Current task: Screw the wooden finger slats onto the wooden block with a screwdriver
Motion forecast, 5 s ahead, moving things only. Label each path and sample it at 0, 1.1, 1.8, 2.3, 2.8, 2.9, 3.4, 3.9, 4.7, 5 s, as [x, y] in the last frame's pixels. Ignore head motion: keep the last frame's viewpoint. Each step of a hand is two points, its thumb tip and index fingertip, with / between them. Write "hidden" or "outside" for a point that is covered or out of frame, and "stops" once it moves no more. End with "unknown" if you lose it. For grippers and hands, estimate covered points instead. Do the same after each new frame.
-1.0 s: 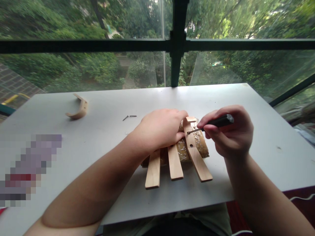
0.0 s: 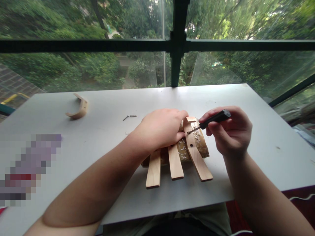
black-handled screwdriver: [211, 120] [214, 124] [214, 122] [215, 124] [217, 129] [218, 130] [218, 131] [217, 129] [216, 132] [216, 128]
right hand: [207, 125]/[212, 116] [207, 124]/[210, 112] [213, 123]/[217, 118] [209, 123]/[221, 121] [210, 119]/[209, 126] [209, 120]/[206, 126] [210, 119]/[204, 125] [210, 116]/[204, 123] [217, 136]/[214, 120] [207, 128]/[219, 118]

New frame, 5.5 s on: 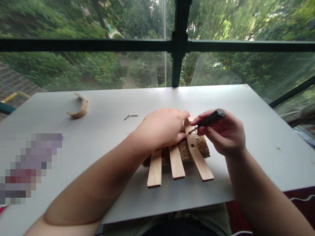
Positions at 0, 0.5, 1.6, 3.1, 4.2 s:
right hand: [200, 130]/[201, 118] [201, 128]/[198, 114] [199, 125]/[201, 117] [197, 130]/[203, 125] [204, 127]/[199, 118]

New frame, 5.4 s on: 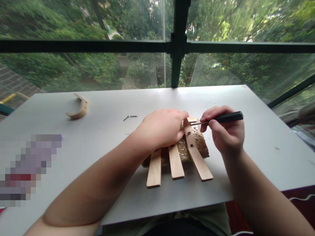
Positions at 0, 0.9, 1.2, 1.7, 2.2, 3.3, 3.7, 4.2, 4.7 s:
black-handled screwdriver: [218, 119] [213, 128] [211, 125] [213, 123] [219, 125] [207, 118] [208, 120] [205, 120] [208, 130]
right hand: [209, 122]/[209, 120] [201, 131]/[203, 131] [203, 125]/[205, 128] [203, 122]/[206, 126] [214, 121]/[215, 126] [197, 128]/[197, 118] [206, 126]/[195, 120] [198, 129]/[195, 122] [191, 138]/[205, 134]

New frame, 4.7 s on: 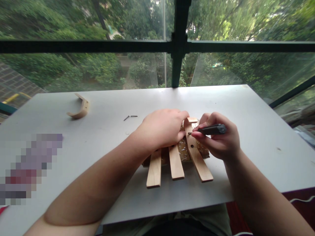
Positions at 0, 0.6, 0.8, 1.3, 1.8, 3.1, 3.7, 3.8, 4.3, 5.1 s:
black-handled screwdriver: [209, 130] [206, 123] [208, 122] [210, 120] [207, 119] [210, 123] [210, 123] [210, 122] [214, 125] [212, 125]
right hand: [191, 138]/[206, 134] [193, 133]/[197, 129] [195, 130]/[198, 122] [204, 127]/[199, 120] [200, 128]/[196, 121] [196, 131]/[199, 126] [203, 128]/[201, 122] [204, 128]/[202, 122] [206, 125]/[211, 116] [206, 126]/[211, 114]

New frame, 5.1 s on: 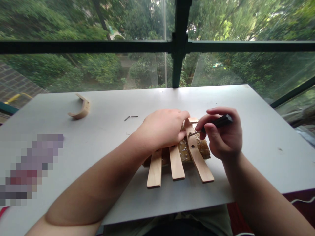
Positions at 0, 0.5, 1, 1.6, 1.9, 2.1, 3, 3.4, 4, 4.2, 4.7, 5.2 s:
right hand: [207, 127]/[212, 114] [209, 124]/[215, 115] [204, 127]/[210, 115] [206, 130]/[206, 116] [230, 130]/[202, 121] [224, 131]/[202, 121] [218, 124]/[214, 111] [217, 124]/[215, 109] [209, 126]/[225, 103] [217, 131]/[221, 105] [207, 129]/[214, 105] [202, 130]/[213, 121]

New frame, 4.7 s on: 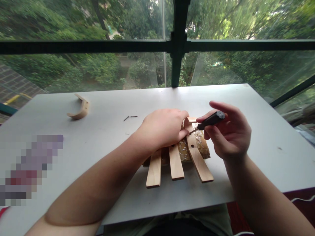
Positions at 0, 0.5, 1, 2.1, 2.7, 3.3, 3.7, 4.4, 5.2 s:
left hand: [189, 128]/[185, 126] [189, 129]/[183, 125] [189, 128]/[183, 125] [188, 131]/[184, 126] [181, 121]/[183, 125] [185, 122]/[181, 125] stops
right hand: [206, 128]/[213, 104] [201, 130]/[212, 120] [204, 123]/[207, 114] [208, 119]/[209, 115] [208, 120]/[212, 111] [208, 120]/[210, 115] [206, 121]/[210, 117] [214, 122]/[207, 118] [206, 128]/[200, 113]

